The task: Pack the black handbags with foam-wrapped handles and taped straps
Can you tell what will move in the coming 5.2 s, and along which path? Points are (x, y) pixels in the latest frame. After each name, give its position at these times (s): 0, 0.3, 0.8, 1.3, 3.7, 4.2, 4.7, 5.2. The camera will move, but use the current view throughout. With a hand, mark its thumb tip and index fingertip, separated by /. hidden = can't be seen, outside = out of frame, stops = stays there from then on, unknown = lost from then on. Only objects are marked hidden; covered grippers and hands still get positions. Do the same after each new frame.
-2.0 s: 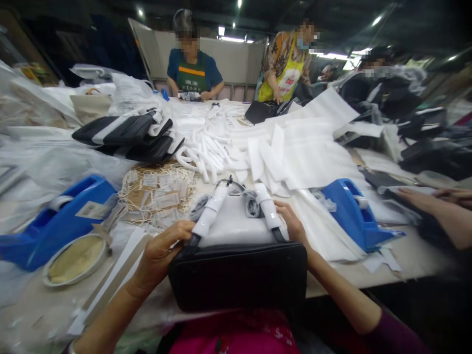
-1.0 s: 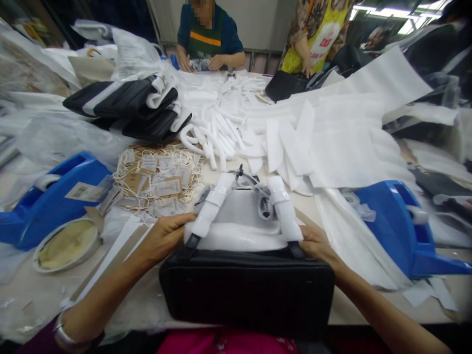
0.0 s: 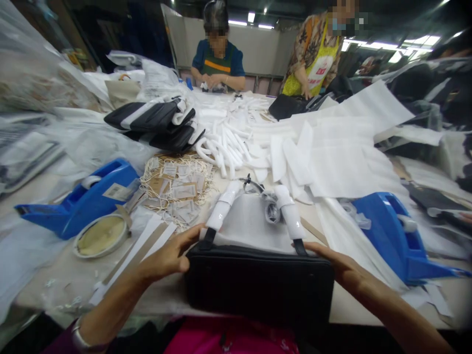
black handbag with foam-wrapped straps: (257, 261) (260, 266) (246, 278) (232, 278) (241, 256) (266, 262) (260, 256) (259, 261)
left hand: (191, 262)/(215, 232) (214, 269)/(213, 261) (174, 254)/(183, 239) (193, 281)/(199, 280) (208, 266)/(193, 238) (218, 257)/(213, 243) (223, 241)/(212, 234) (234, 251)/(252, 235)
right hand: (334, 270)/(300, 245) (303, 274)/(300, 270) (232, 271)/(233, 263) (232, 285)/(230, 280) (359, 287)/(340, 267) (307, 266)/(314, 242) (290, 246)/(300, 234) (285, 220)/(301, 201)

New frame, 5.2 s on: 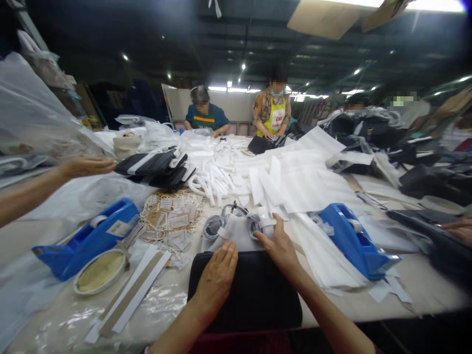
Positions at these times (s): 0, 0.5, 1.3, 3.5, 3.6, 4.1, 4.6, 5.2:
black handbag with foam-wrapped straps: (245, 273) (241, 261) (240, 280) (236, 270) stops
left hand: (223, 268)/(238, 252) (215, 269)/(235, 251) (220, 233)/(213, 214) (242, 220)/(243, 222) stops
right hand: (261, 234)/(272, 218) (259, 227)/(258, 214) (239, 252)/(231, 234) (310, 199)/(295, 193) (304, 188)/(288, 182) (302, 197)/(291, 189) (308, 218)/(310, 219) (311, 223)/(307, 221)

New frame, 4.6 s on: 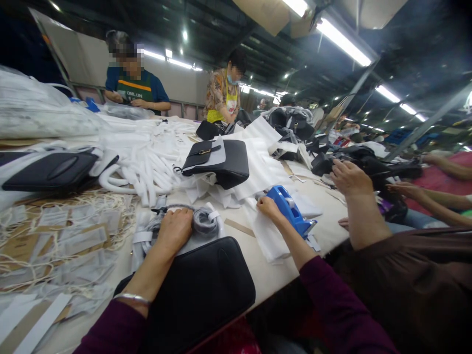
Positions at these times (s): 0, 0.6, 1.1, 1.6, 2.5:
translucent plastic strip: (253, 204) (251, 202) (258, 206) (268, 211) (271, 210)
right hand: (256, 203)/(257, 204) (259, 208)/(256, 206) (269, 213)/(264, 213) (279, 226)/(274, 226) (284, 223)/(276, 220)

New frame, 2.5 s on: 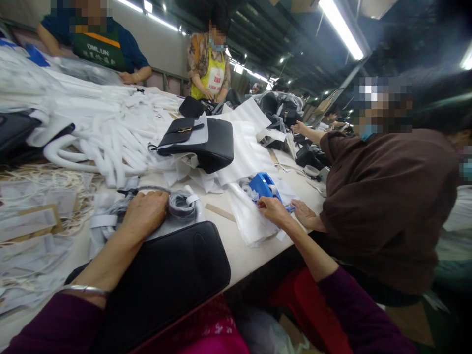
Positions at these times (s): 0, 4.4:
black handbag with foam-wrapped straps: (155, 265) (171, 260)
translucent plastic strip: (253, 197) outside
left hand: (163, 203)/(167, 203) (121, 183)/(126, 180)

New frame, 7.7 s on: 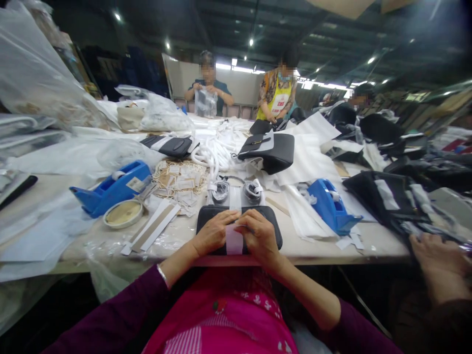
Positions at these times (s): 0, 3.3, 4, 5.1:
black handbag with foam-wrapped straps: (238, 218) (239, 224) (249, 230) (240, 214)
left hand: (234, 233)/(244, 224) (235, 232)/(240, 221) (235, 236)/(239, 218) (205, 227)/(210, 218)
right hand: (240, 225)/(237, 233) (229, 206)/(230, 207) (234, 207)/(235, 201) unknown

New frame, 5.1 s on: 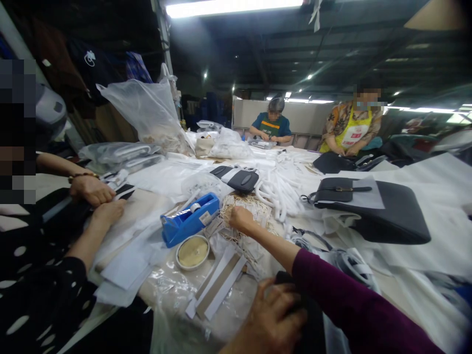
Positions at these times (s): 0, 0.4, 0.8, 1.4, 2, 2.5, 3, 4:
black handbag with foam-wrapped straps: (332, 300) (322, 302) (322, 302) (322, 302) (322, 302) (339, 315) (333, 312) (350, 308)
paper hang tag with string: hidden (235, 210) (267, 211) (448, 261) (420, 243) (339, 227) (325, 236) (337, 222)
left hand: (300, 328)/(306, 313) (235, 204)/(234, 199) (283, 198)/(277, 198) outside/(445, 237) (416, 207)/(404, 214) (327, 238)/(329, 243) (320, 241)/(319, 239) (336, 230)/(333, 229)

